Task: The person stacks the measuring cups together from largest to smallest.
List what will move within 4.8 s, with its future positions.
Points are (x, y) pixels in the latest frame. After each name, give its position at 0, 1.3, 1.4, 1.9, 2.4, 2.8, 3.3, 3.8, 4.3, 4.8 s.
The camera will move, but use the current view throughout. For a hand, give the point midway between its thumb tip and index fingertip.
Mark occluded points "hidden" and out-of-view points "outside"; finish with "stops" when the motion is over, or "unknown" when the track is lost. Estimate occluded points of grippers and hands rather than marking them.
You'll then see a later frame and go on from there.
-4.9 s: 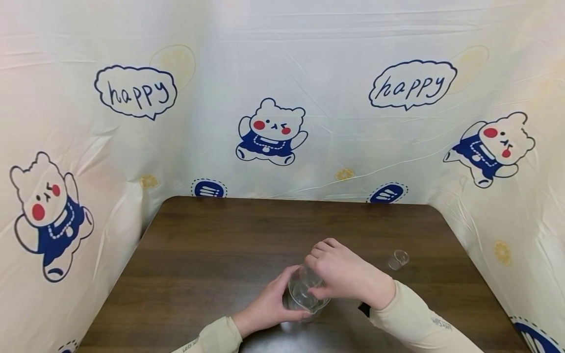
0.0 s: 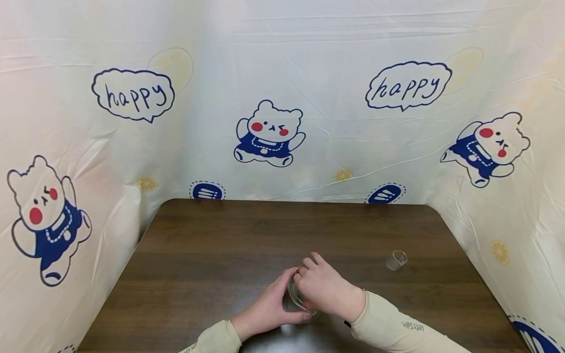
right hand: (294, 294) (294, 293) (294, 294) (294, 293) (293, 294) (294, 292) (304, 285) (324, 279) (346, 275) (364, 270)

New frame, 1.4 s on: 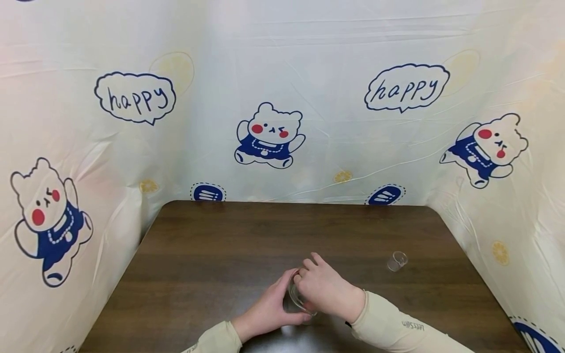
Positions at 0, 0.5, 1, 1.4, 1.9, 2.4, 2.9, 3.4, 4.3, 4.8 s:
right hand: (294, 294) (294, 294) (293, 294) (294, 293) (304, 286) (324, 279) (346, 276) (364, 271) (388, 262) (393, 263)

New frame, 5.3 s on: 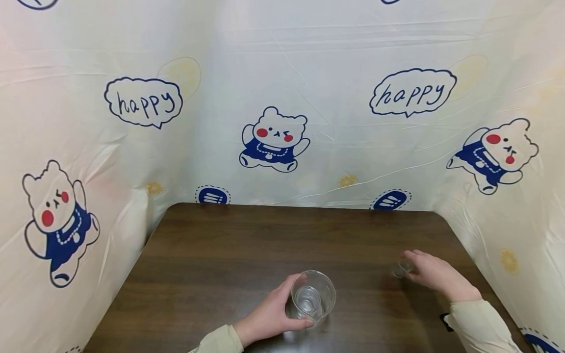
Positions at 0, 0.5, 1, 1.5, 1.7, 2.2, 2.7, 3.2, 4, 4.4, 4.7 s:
smallest clear measuring cup: (403, 268) (402, 267) (401, 268) (401, 269) (399, 269) (395, 269) (388, 269) (381, 267) (375, 269) (369, 270) (361, 269)
right hand: (397, 269) (397, 268) (396, 268) (395, 268) (394, 269) (391, 268) (383, 266) (375, 263) (368, 267) (363, 267) (355, 266)

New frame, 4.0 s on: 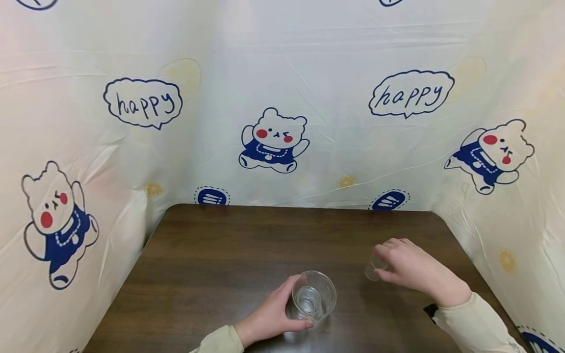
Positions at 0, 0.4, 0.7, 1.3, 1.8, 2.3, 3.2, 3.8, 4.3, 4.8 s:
smallest clear measuring cup: (376, 269) (371, 270) (363, 269) (349, 269) (340, 268) (331, 271) (319, 280) (314, 286) (311, 291) (310, 293)
right hand: (368, 266) (363, 267) (356, 266) (341, 267) (330, 268) (323, 273) (311, 283) (307, 288) (304, 292) (301, 294)

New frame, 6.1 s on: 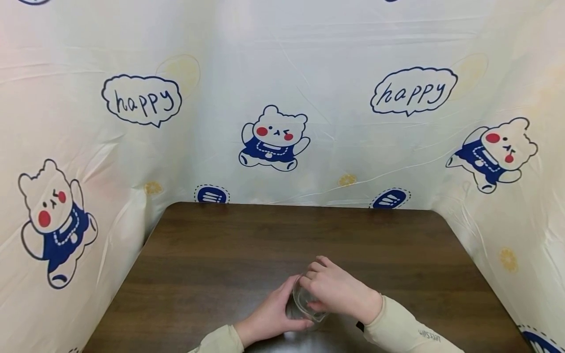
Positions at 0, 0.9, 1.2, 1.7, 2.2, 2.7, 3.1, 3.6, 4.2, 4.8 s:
right hand: (299, 297) (299, 298) (299, 297) (298, 297) (297, 297) (298, 300) (298, 299) (306, 292) (320, 281) (343, 274)

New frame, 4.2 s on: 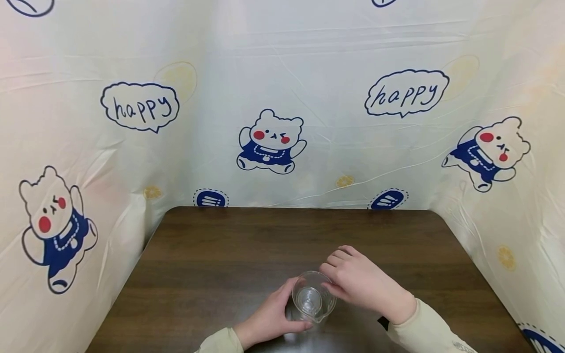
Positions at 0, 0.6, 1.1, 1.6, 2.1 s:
right hand: (318, 281) (340, 275) (353, 270) (359, 265) (355, 262)

